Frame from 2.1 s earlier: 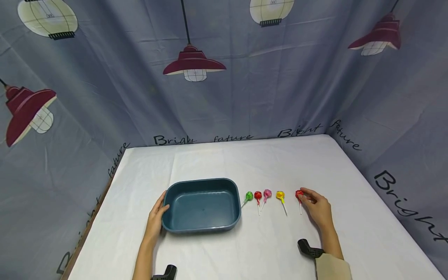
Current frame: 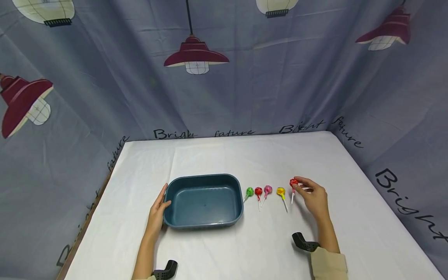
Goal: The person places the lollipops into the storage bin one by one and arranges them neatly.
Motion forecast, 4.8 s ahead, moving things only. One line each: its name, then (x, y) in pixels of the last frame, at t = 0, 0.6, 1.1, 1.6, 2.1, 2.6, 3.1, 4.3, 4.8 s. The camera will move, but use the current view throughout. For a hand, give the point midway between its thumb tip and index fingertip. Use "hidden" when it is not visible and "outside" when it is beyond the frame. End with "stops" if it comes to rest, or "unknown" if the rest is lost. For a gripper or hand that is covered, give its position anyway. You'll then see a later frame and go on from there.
red lollipop: (293, 186) (256, 175) (234, 177) (209, 182) (194, 183) (186, 190) (181, 199) stops
right hand: (300, 181) (262, 171) (239, 173) (214, 177) (198, 179) (189, 185) (184, 196) stops

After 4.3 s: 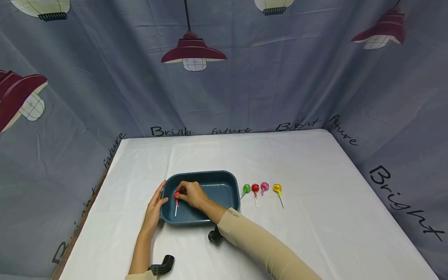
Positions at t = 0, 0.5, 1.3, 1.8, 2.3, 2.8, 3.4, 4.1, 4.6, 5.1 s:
right hand: (182, 194) (181, 194) (180, 184) (234, 170) (287, 170) (286, 183) (284, 185) stops

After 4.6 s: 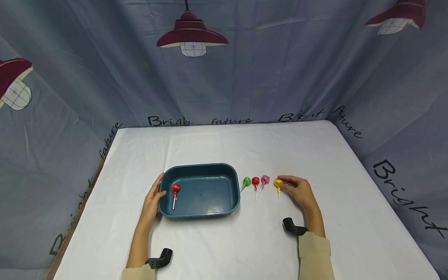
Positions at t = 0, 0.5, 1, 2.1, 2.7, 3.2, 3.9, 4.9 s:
yellow lollipop: (279, 186) (278, 186) (276, 185) (226, 167) (189, 175) (182, 185) (184, 191) (185, 191)
right hand: (284, 181) (283, 181) (282, 181) (233, 162) (194, 170) (185, 180) (188, 186) (191, 185)

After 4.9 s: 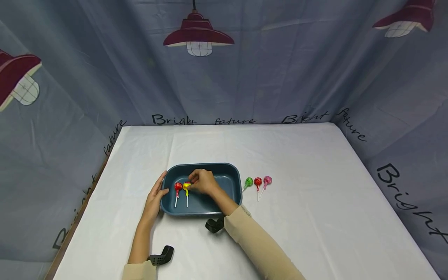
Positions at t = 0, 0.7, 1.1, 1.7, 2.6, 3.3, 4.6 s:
right hand: (193, 183) (221, 165) (261, 162) (279, 176) (275, 178) (275, 181) (269, 181)

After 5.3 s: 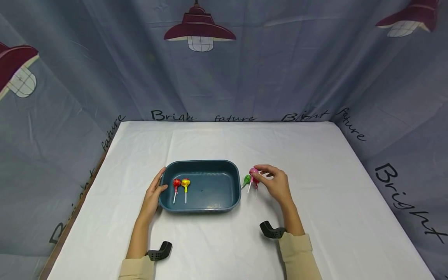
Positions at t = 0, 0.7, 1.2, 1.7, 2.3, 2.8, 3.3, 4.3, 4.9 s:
pink lollipop: (253, 175) (230, 172) (210, 174) (200, 179) (196, 183) stops
right hand: (259, 171) (235, 167) (214, 170) (203, 175) (199, 178) (199, 181) (199, 182) (230, 158) (268, 165)

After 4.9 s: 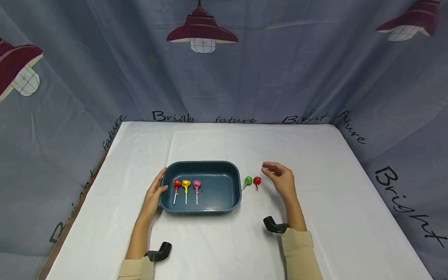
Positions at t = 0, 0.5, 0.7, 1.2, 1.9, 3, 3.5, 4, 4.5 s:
red lollipop: (257, 184) (256, 183) (257, 183) (258, 184) (254, 179) (208, 176) (207, 181) (207, 183) (208, 185)
right hand: (269, 167) (263, 178) (263, 178) (265, 179) (261, 174) (213, 171) (210, 176) (211, 179) (213, 180)

